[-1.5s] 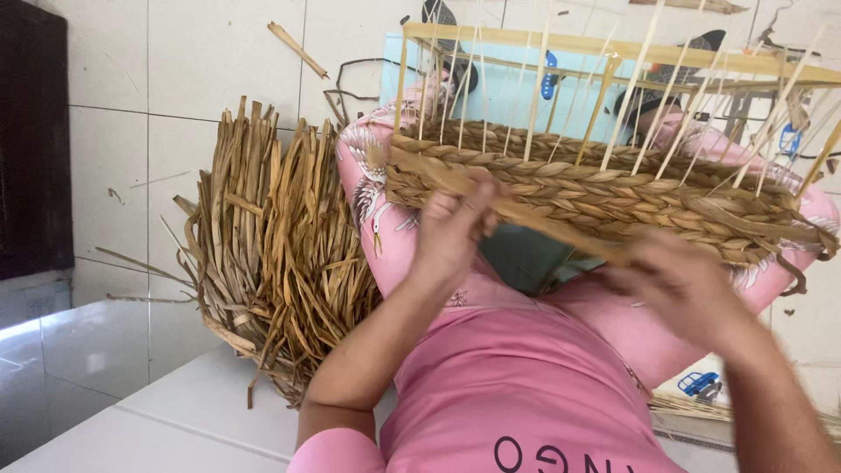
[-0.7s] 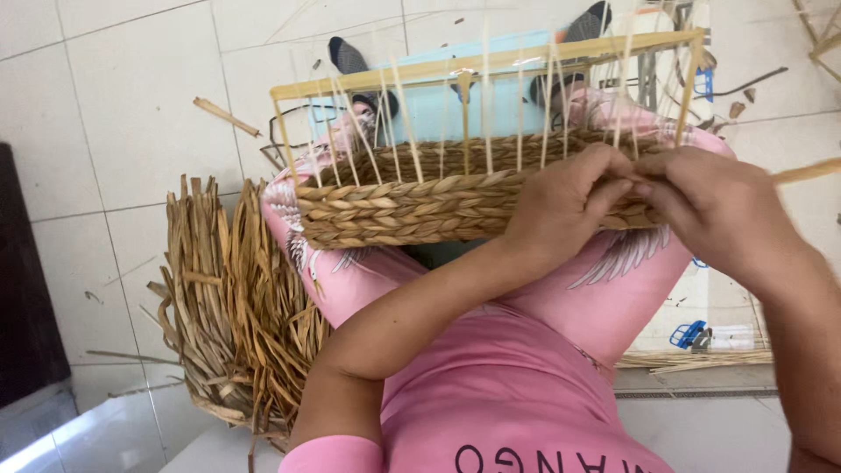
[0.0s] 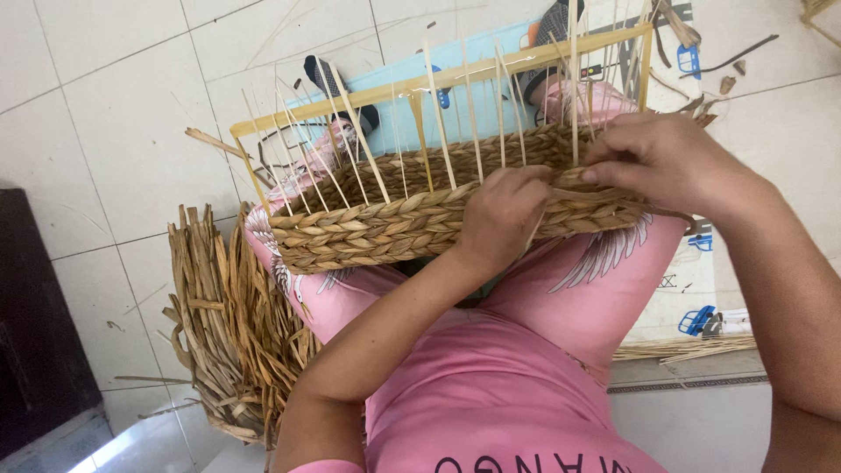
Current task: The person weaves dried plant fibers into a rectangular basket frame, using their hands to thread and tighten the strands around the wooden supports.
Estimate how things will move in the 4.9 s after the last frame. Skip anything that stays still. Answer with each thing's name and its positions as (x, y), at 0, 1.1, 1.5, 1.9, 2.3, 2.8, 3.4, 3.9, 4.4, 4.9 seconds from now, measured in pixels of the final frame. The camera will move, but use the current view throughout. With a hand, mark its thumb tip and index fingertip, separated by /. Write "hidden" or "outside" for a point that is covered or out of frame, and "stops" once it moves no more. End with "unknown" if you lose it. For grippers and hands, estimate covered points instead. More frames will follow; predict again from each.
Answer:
long dried fiber strand: (585, 188) (601, 176) (609, 163) (621, 143) (693, 96) (647, 86) (631, 156) (642, 181) (650, 182) (715, 145)
left hand: (546, 192)/(548, 185) (566, 168)/(573, 164) (572, 176)/(574, 165) (563, 166)/(565, 155) (574, 150)/(573, 142) (586, 157)/(577, 162) (601, 159)/(610, 141) (604, 161)/(609, 151) (601, 149)/(604, 139) (611, 155)/(612, 146)
right hand: (585, 180)/(585, 166) (602, 202)/(620, 169) (621, 169)/(625, 154) (584, 175)/(572, 154) (690, 182)/(750, 78) (629, 169)/(632, 153) (630, 204)/(643, 190) (669, 166)/(659, 142) (611, 199)/(608, 178) (724, 143)/(751, 93)

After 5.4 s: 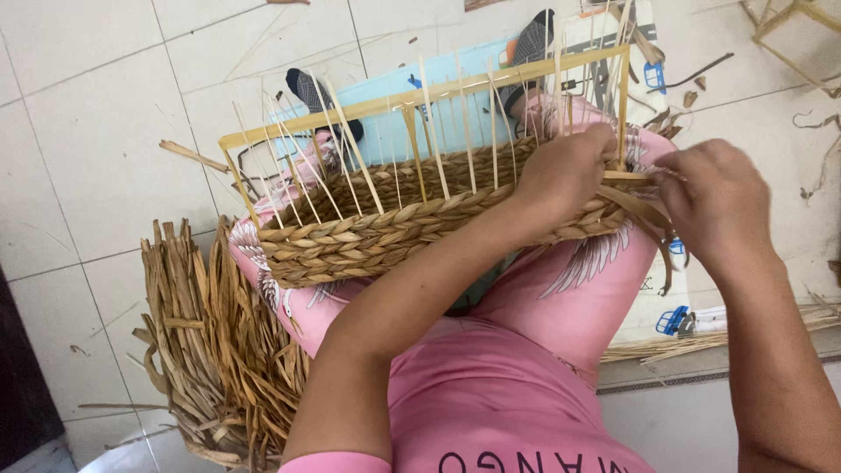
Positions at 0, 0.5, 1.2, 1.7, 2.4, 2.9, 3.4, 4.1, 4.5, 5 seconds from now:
long dried fiber strand: (631, 177) (637, 143) (626, 63) (671, 132) (695, 139) (580, 211) (450, 307) (426, 345) (421, 344) (472, 334)
left hand: (599, 152)/(607, 144) (611, 170)/(604, 167) (602, 153)/(607, 153) (610, 158)/(606, 159) (611, 158)/(612, 156) (621, 174)/(608, 168) (615, 164)/(602, 165) (592, 166)/(602, 150) (600, 121)/(582, 117) (610, 162)/(595, 125)
right hand: (649, 184)/(655, 182) (652, 142)/(666, 135) (627, 108)/(630, 98) (693, 111)/(692, 100) (741, 120)/(724, 124) (538, 270)/(541, 240) (552, 309)/(534, 278) (626, 134)/(622, 134) (624, 127)/(608, 144) (617, 105)/(608, 121)

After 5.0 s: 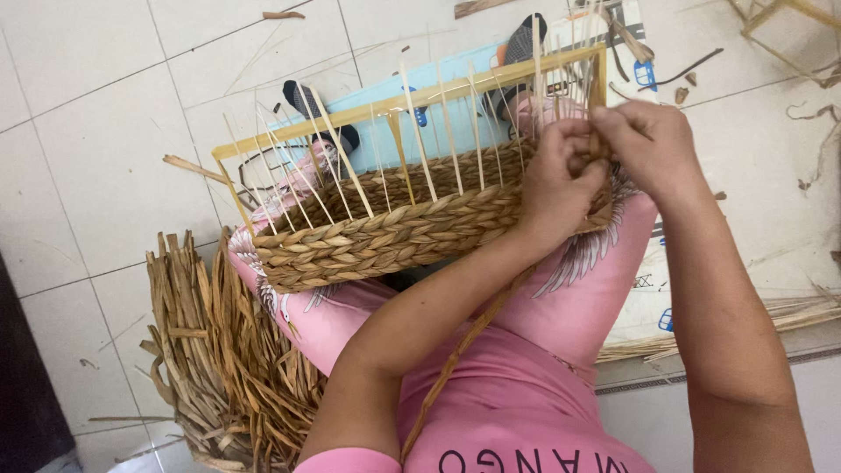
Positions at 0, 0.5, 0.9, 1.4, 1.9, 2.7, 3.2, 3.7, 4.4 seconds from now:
rectangular woven basket with stick frame: (423, 196) (426, 196) (428, 195) (426, 197) (423, 197) (424, 191) (471, 166) (466, 164) (403, 208)
long dried fiber strand: (470, 335) (471, 308) (583, 200) (560, 262) (559, 261) (567, 252) (609, 228) (607, 226) (567, 271)
long dried fiber strand: hidden hidden hidden hidden hidden hidden hidden (250, 295) (455, 256)
left hand: (600, 165)/(585, 129) (533, 155)/(548, 148) (565, 244)/(579, 232) (586, 176)/(584, 164) (574, 195)/(595, 157) (548, 183)/(546, 178) (235, 251)/(240, 245) (261, 296)/(261, 301) (397, 287)/(396, 277)
right hand: (606, 109)/(598, 125) (594, 180)/(567, 163) (598, 135)/(601, 124) (598, 143)/(594, 132) (582, 146)/(580, 137) (578, 143)/(572, 137) (634, 129)/(628, 125) (646, 134)/(638, 131) (535, 196)/(501, 175)

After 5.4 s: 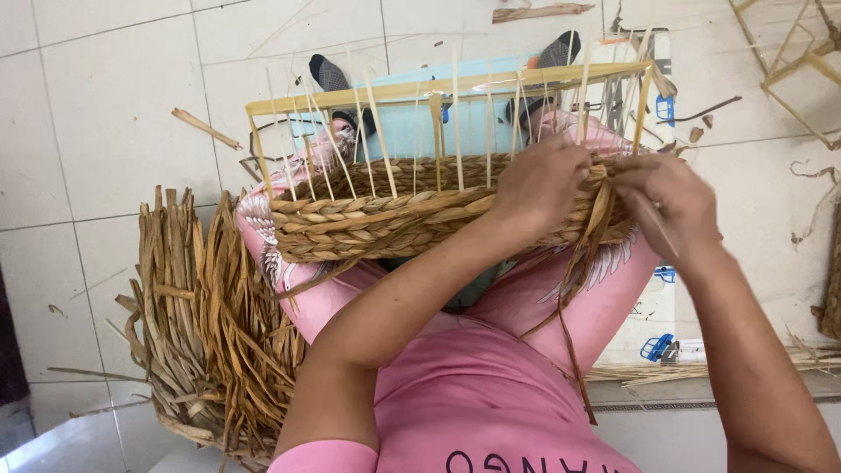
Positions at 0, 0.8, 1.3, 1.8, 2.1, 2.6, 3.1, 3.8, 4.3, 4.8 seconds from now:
long dried fiber strand: (574, 276) (550, 321) (495, 260) (522, 69) (491, 55) (436, 78) (441, 77) (438, 87) stops
long dried fiber strand: (453, 217) (478, 205) (467, 207) (501, 233) (460, 253) (512, 250) (492, 275) (563, 167) (463, 143) (481, 82)
left hand: (581, 172)/(582, 175) (615, 196)/(605, 184) (545, 166)/(549, 160) (569, 151)/(559, 167) (574, 161)/(588, 187) (538, 180)/(540, 170) (558, 192)/(561, 179) (532, 165)/(536, 149) (513, 200)/(522, 179) (530, 160)/(531, 152)
right hand: (616, 184)/(617, 176) (613, 147)/(611, 146) (585, 163)/(591, 153) (595, 169)/(598, 162) (592, 166)/(594, 154) (582, 157)/(588, 157) (583, 155)/(585, 153) (584, 153)/(586, 146) (556, 169)/(564, 164) (578, 167)/(585, 159)

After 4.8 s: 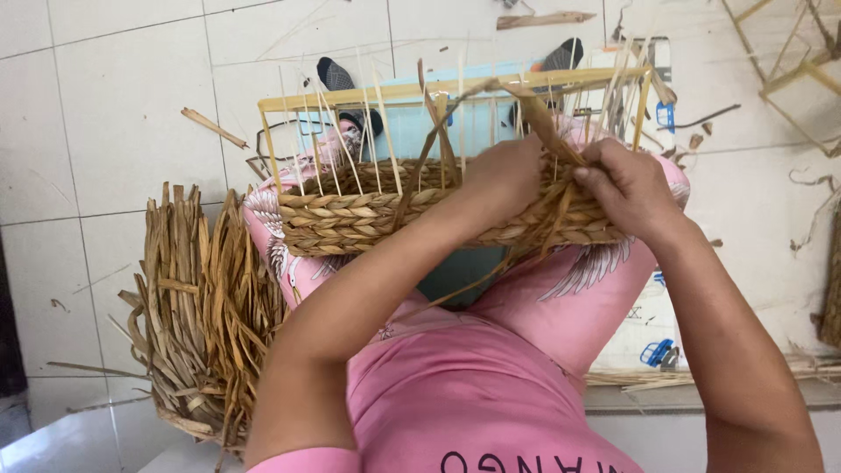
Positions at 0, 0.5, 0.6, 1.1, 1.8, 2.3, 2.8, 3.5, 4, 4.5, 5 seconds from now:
long dried fiber strand: (486, 87) (429, 166) (428, 181) (437, 184) (403, 227) (428, 222) (409, 254) (520, 171) (424, 152) (405, 138) (380, 181)
left hand: (533, 164)/(534, 156) (573, 187)/(573, 180) (553, 179)/(550, 162) (549, 216)/(552, 167) (535, 174)/(516, 187) (565, 226)/(545, 211) (505, 176)/(505, 126) (500, 167)/(496, 149) (401, 153)/(390, 142) (537, 154)/(535, 154) (508, 186)/(496, 162)
right hand: (580, 172)/(586, 164) (562, 173)/(563, 162) (569, 180)/(560, 166) (568, 159)/(560, 154) (547, 180)/(545, 172) (564, 167)/(564, 153) (544, 185)/(536, 173) (546, 169)/(547, 167) (516, 180)/(524, 175) (542, 182)/(546, 174) (531, 182)/(525, 170)

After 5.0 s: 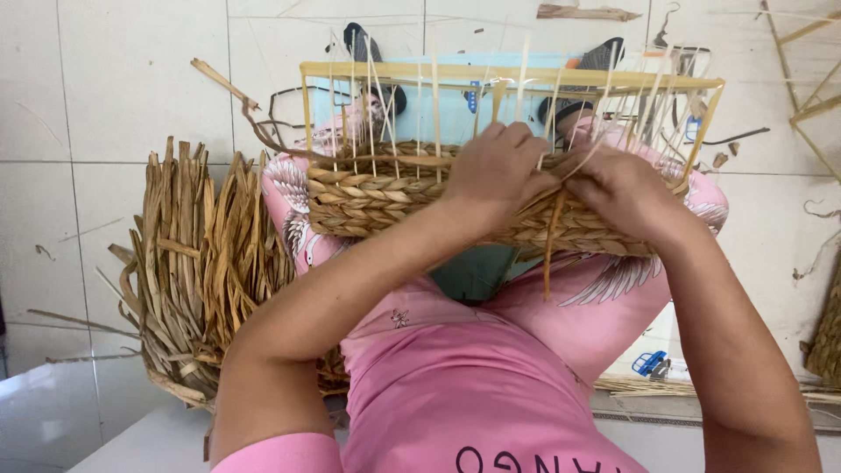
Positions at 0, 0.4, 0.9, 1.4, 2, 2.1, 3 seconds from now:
long dried fiber strand: (414, 160) (419, 168) (398, 177) (399, 187) (397, 194) stops
left hand: (551, 181)/(541, 155) (545, 203)/(546, 180) (518, 174)/(523, 181) (551, 171)/(543, 173) (515, 172)/(516, 170) (507, 174)/(507, 167) (505, 187)/(504, 173)
right hand: (569, 180)/(565, 167) (572, 167)/(565, 153) (537, 185)/(551, 172) (569, 171)/(564, 158) (547, 168)/(547, 163) (552, 162)/(550, 156) (538, 181)/(541, 170)

